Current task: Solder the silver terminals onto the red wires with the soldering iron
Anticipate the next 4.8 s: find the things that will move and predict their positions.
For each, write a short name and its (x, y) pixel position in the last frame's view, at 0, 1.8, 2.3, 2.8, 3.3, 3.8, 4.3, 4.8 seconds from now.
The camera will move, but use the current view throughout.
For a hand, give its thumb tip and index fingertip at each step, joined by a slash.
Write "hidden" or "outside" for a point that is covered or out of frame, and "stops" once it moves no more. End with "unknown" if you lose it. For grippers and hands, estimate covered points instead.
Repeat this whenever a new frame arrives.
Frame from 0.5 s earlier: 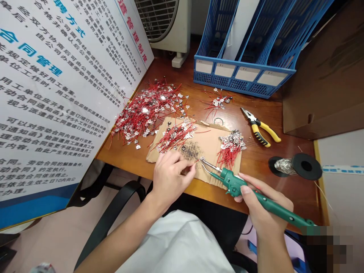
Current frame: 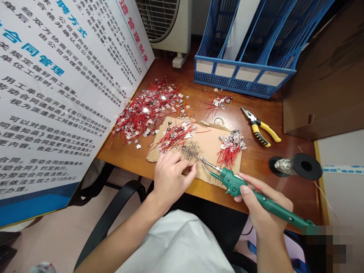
green soldering iron: (248, 191) (254, 192) (254, 190) (254, 188) (264, 190) (265, 187) (276, 186) (281, 184)
left hand: (192, 161)/(190, 169) (191, 162)/(192, 167) (188, 163)/(191, 168) (190, 161)/(192, 168) (191, 160)/(193, 163) (189, 159)/(192, 161) (185, 160)/(193, 161) (182, 160)/(190, 161)
right hand: (240, 183)/(238, 176) (253, 184)/(247, 177) unknown

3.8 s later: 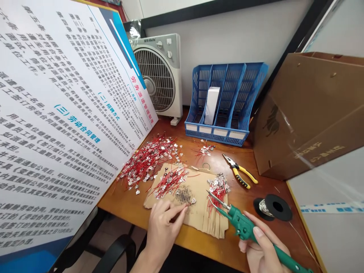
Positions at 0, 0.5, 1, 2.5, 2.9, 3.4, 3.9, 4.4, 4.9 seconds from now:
green soldering iron: (254, 234) (262, 231) (266, 229) (257, 223) (258, 222) (263, 223) stops
red wire with silver terminal: hidden hidden hidden hidden hidden (194, 170) (193, 158) (188, 190) (184, 201)
left hand: (184, 204)/(187, 206) (180, 204)/(186, 205) (177, 205)/(183, 206) (177, 183)/(174, 172) (176, 178)/(179, 171) (194, 173)/(193, 178) (192, 161)/(190, 165) (189, 191)/(182, 193) (179, 202)/(179, 207)
right hand: (252, 223)/(243, 215) (261, 220)/(255, 212) (267, 219)/(261, 210) (261, 217)/(253, 205) (261, 216)/(253, 204) (265, 215)/(256, 204) stops

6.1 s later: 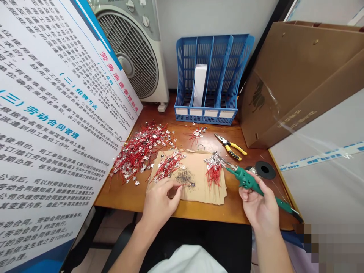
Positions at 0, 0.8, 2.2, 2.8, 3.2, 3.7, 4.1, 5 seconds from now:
green soldering iron: (255, 186) (252, 193) (235, 200) stops
left hand: (179, 186)/(181, 189) (185, 188)/(185, 192) (187, 184)/(187, 188) stops
right hand: (258, 178)/(248, 172) (251, 186)/(243, 178) (227, 192)/(221, 185) (228, 189)/(222, 183) (226, 188)/(221, 182) (228, 189)/(221, 183) (227, 189)/(221, 183) (228, 190)/(224, 186)

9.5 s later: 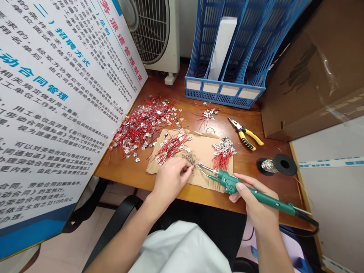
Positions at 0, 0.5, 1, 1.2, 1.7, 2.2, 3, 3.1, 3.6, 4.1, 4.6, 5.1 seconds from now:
green soldering iron: (242, 188) (243, 188) (242, 188) (242, 188) (242, 189) (242, 189) (255, 188) (256, 187) (259, 185) stops
right hand: (234, 181)/(232, 175) (235, 179)/(231, 173) (233, 181)/(232, 174) (234, 181)/(232, 174) (234, 181)/(232, 175) (234, 181)/(232, 175) (252, 180)/(245, 173) (253, 179)/(245, 173) (259, 177)/(249, 170) (260, 177)/(249, 170) (260, 177)/(248, 171) (262, 177)/(252, 171)

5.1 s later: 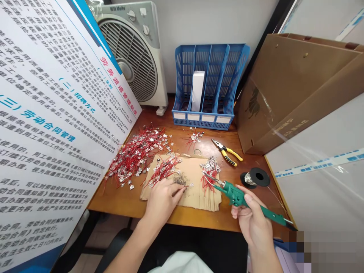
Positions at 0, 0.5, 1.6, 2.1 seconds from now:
green soldering iron: (244, 199) (247, 199) (247, 185) (229, 167)
left hand: (181, 187)/(183, 190) (183, 189)/(185, 191) (196, 195)/(189, 209) (197, 196)/(190, 209)
right hand: (242, 192)/(236, 187) (246, 193)/(240, 186) (249, 183)/(244, 183) (235, 168)/(230, 169)

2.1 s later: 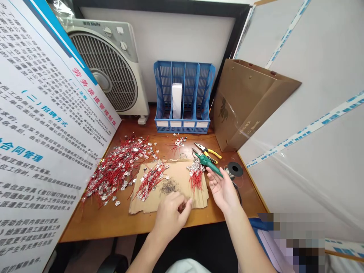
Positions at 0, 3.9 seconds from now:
green soldering iron: (213, 168) (227, 156)

